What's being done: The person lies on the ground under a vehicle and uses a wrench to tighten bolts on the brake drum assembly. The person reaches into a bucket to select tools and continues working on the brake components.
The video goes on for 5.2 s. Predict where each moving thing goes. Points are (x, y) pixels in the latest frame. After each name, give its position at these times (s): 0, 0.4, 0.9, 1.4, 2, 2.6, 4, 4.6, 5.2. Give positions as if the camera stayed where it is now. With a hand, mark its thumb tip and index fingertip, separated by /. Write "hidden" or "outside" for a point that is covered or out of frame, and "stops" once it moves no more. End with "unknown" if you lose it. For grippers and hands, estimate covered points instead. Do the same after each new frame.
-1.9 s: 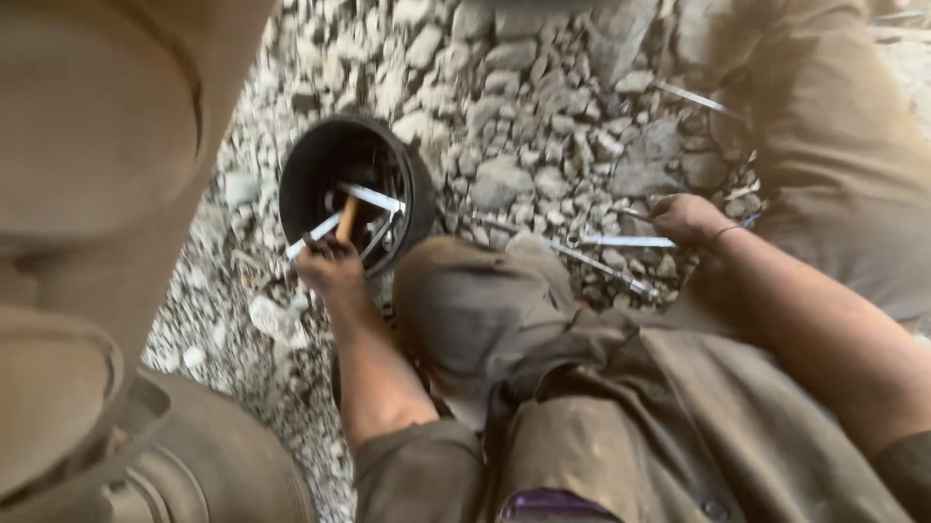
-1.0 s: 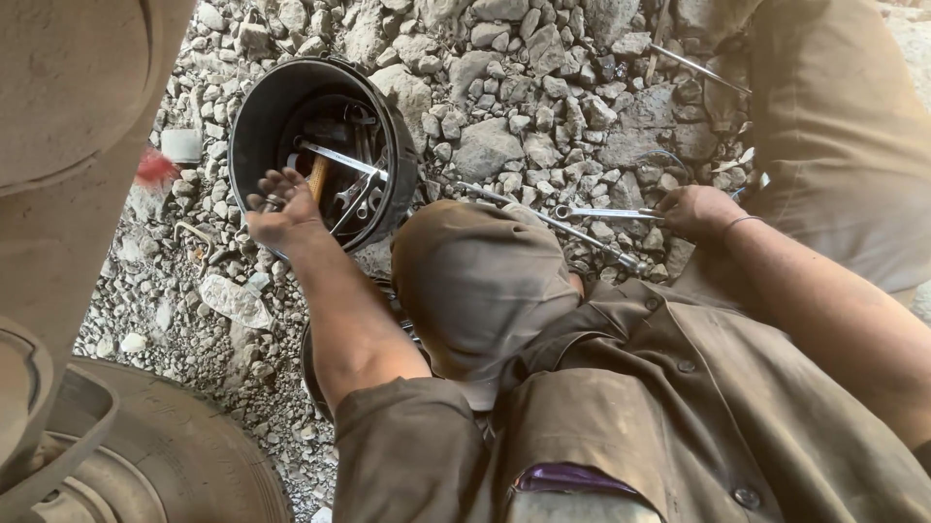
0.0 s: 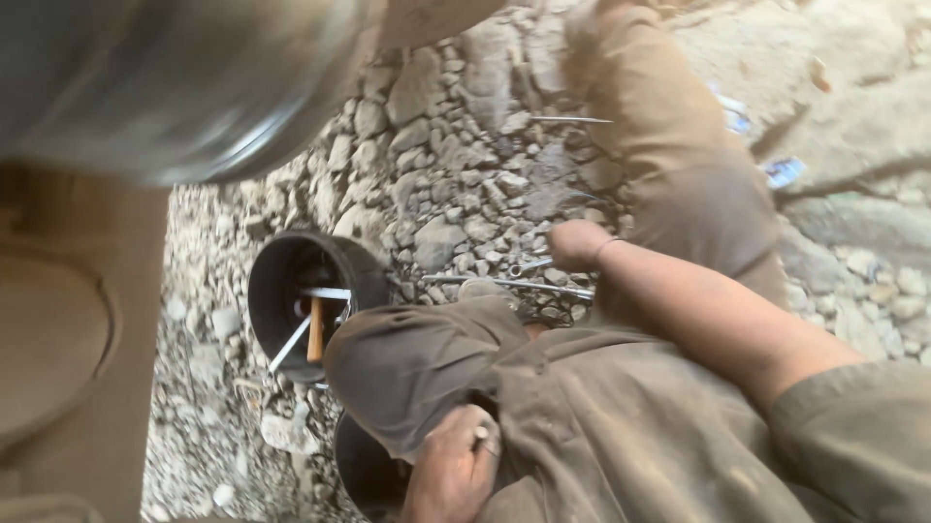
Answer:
small red-capped container: hidden hidden hidden hidden (469, 440) (461, 427) hidden (493, 400) (490, 396)
long rusty bolt: hidden (522, 225) (415, 28) outside outside outside outside (325, 10) (334, 13)
left hand: (499, 424)/(489, 426) (506, 435)/(490, 433) (502, 431)/(483, 406) (510, 422)/(502, 401) (523, 409)/(506, 415) (511, 403)/(495, 412) (513, 313)/(512, 340) (527, 236)/(513, 265) (532, 234)/(522, 255)
right hand: (557, 254)/(563, 257) (518, 242)/(516, 238) (445, 60)/(419, 42) (394, 9)/outside (339, 0)/outside outside outside/(339, 31) outside/(320, 34) outside/(353, 61)

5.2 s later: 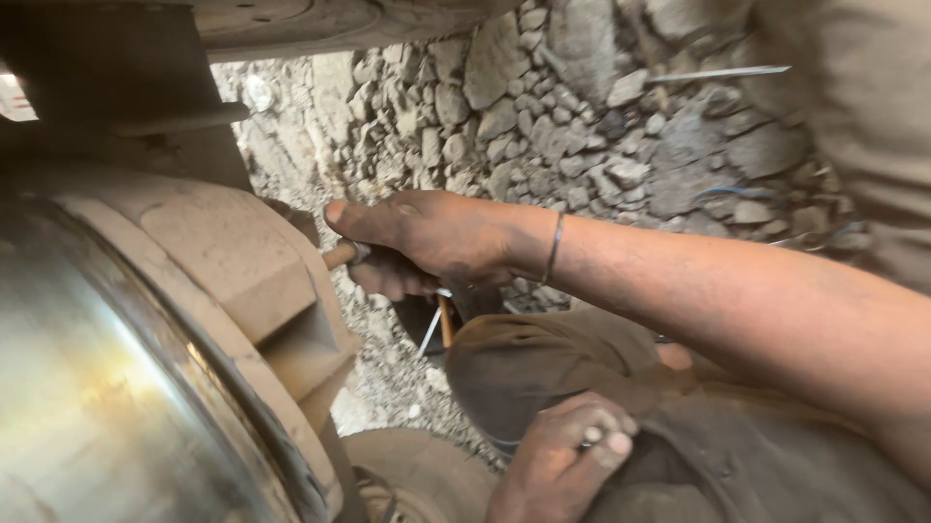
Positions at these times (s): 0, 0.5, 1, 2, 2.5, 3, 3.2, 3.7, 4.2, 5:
long steel socket handle bar: (623, 306) (623, 306) (623, 306) (623, 306) (623, 306) (623, 306) (623, 306) hidden hidden (570, 262)
long rusty bolt: (342, 256) (353, 224) (349, 209) hidden hidden hidden hidden hidden hidden hidden
left hand: (625, 441)/(617, 441) (441, 375)/(471, 378) (210, 380)/(231, 355) (253, 344)/(269, 333) (373, 311)/(361, 261) (637, 224)/(636, 222) (600, 233)/(595, 233) (568, 216)/(570, 220) (546, 179)/(559, 174) (534, 196)/(544, 185)
right hand: (331, 206)/(379, 291) (365, 209)/(343, 218) (358, 202)/(352, 209) (337, 184)/(401, 256) (340, 195)/(392, 218) (331, 246)/(304, 219) (346, 257)/(314, 213) (342, 295)/(314, 257) (326, 266)/(311, 229) (362, 176)/(358, 242)

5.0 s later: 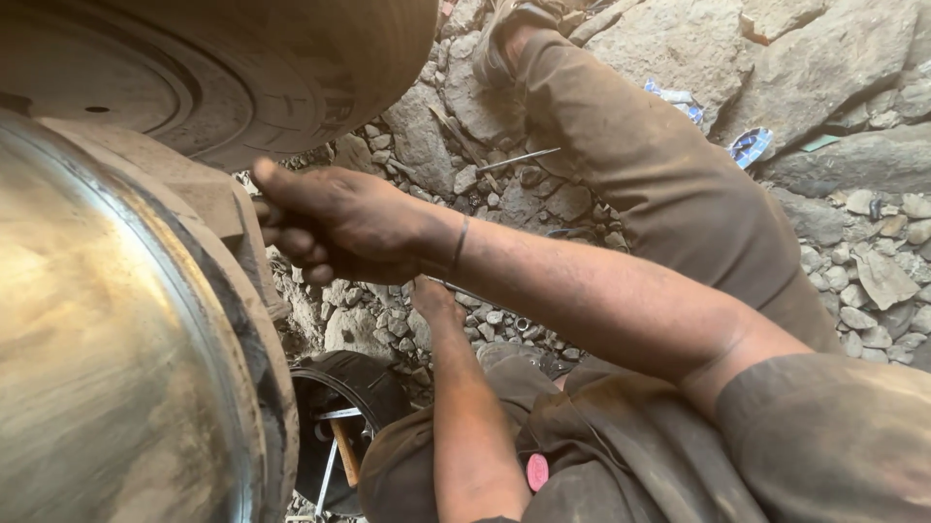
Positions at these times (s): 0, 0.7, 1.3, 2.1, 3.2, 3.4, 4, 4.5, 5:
long steel socket handle bar: (465, 292) (379, 357) (304, 418) (187, 511) hidden hidden hidden hidden hidden
left hand: (416, 266)/(422, 258) (291, 332)/(280, 301) (182, 278)/(178, 269) (81, 286)/(10, 247) (46, 287)/(12, 270) (36, 318)/outside (21, 320)/outside outside outside
right hand: (275, 165)/(269, 238) (285, 154)/(245, 181) (284, 108)/(262, 78) (306, 90)/(256, 46) (328, 93)/(271, 34) (326, 93)/(268, 31) (328, 96)/(283, 33) (327, 100)/(285, 35) (337, 95)/(301, 32)

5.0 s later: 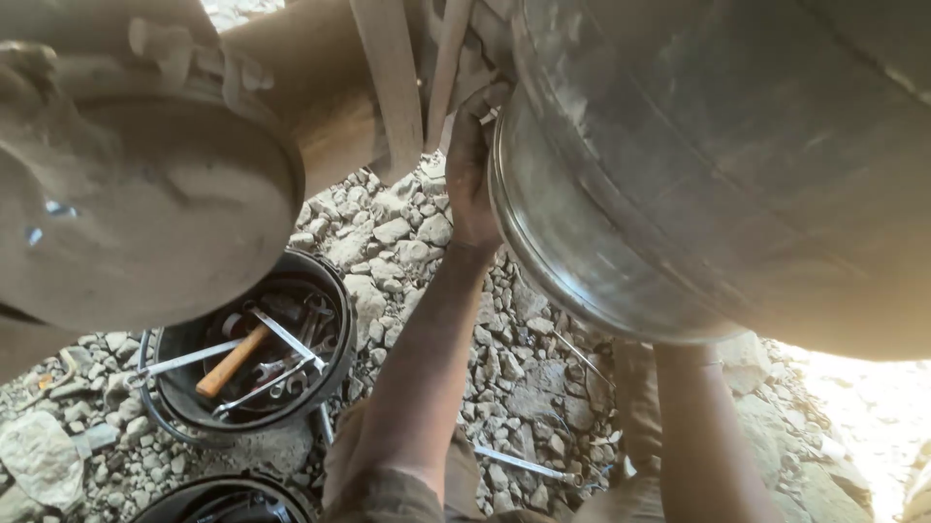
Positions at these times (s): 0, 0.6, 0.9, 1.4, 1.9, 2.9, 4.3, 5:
left hand: (497, 133)/(508, 95) (484, 184)/(478, 158) (440, 222)/(437, 195) (453, 220)/(454, 188) (403, 238)/(421, 214) (398, 212)/(408, 188) (389, 196)/(397, 173) (394, 198)/(403, 175)
right hand: (646, 254)/(663, 223) (623, 274)/(624, 245) (633, 254)/(619, 224) (640, 248)/(614, 216) (637, 249)/(605, 224) (630, 237)/(600, 242) (646, 243)/(600, 251) (637, 232)/(613, 266)

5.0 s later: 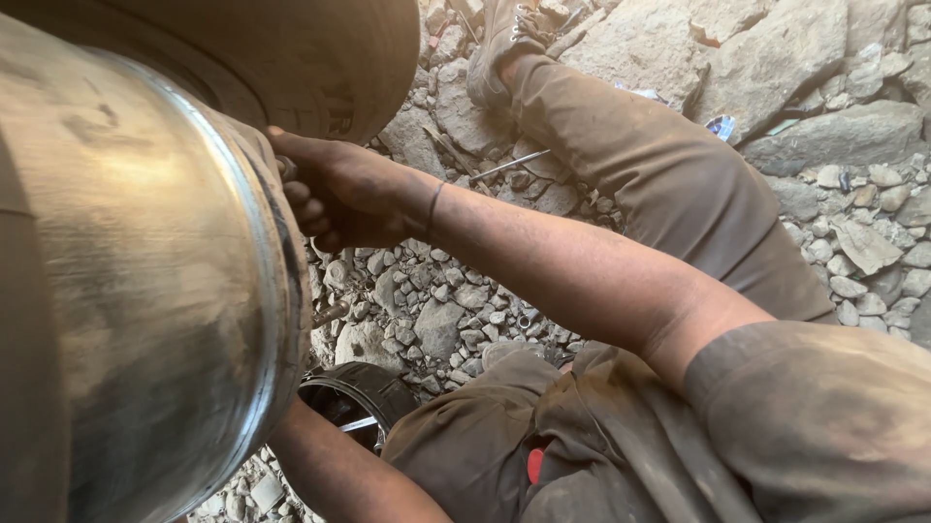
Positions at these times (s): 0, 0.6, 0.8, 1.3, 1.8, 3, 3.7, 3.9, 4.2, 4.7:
long double-ended ring wrench: (547, 297) (547, 297) (547, 297) (547, 297) (547, 297) (547, 297) (547, 297) (547, 297) (547, 297) (527, 280)
long steel socket handle bar: (327, 315) hidden hidden hidden hidden hidden (317, 266) (318, 273) (340, 283) (385, 303)
left hand: (176, 361)/(167, 330) (185, 354)/(177, 320) (182, 352)/(174, 316) (187, 361)/(178, 325) (189, 349)/(181, 313) (170, 402)/(160, 367) (170, 401)/(160, 366) (174, 398)/(164, 364) (174, 399)/(167, 362) (175, 330)/(176, 298)
right hand: (279, 127)/(304, 186) (248, 137)/(265, 186) (303, 133)/(268, 145) (244, 198)/(252, 182) (245, 182)/(254, 156) (599, 298)/(595, 283) (604, 287)/(600, 272) (602, 290)/(597, 275) (592, 296)/(585, 282) (552, 322)/(546, 317)

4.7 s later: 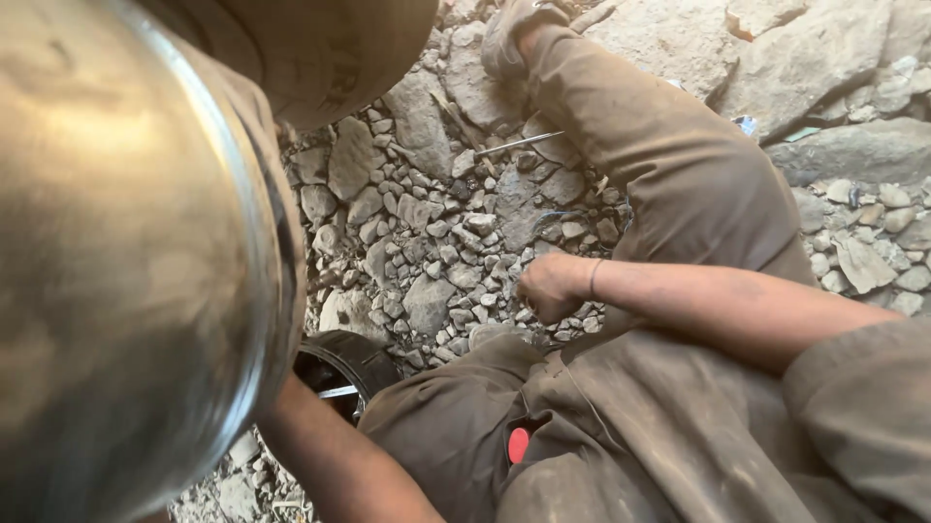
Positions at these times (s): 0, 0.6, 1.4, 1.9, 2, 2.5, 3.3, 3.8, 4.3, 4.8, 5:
long double-ended ring wrench: (531, 272) (496, 237) (342, 194) (387, 249) (387, 247) (404, 61) (360, 19) (461, 116) (351, 15) (462, 145) (461, 189)
long steel socket handle bar: (388, 253) (446, 260) stops
left hand: (152, 291)/(154, 256) (336, 253)/(353, 249) (260, 292)/(233, 282) (364, 294)/(383, 271) (309, 238)/(332, 225) (291, 134)/(295, 114) (266, 144)/(283, 134) (267, 144)/(272, 137) (265, 146)/(261, 134) (265, 148)/(271, 140) (266, 146)/(259, 131)
right hand: (545, 312)/(539, 306) (490, 275)/(503, 260) (281, 152)/(262, 140) (291, 150)/(285, 158) (310, 172)/(292, 151) (497, 33)/(486, 26) (311, 60)/(312, 88) (361, 113)/(343, 113) (303, 50)/(314, 95) (356, 128)/(330, 145) (375, 161)/(348, 158)

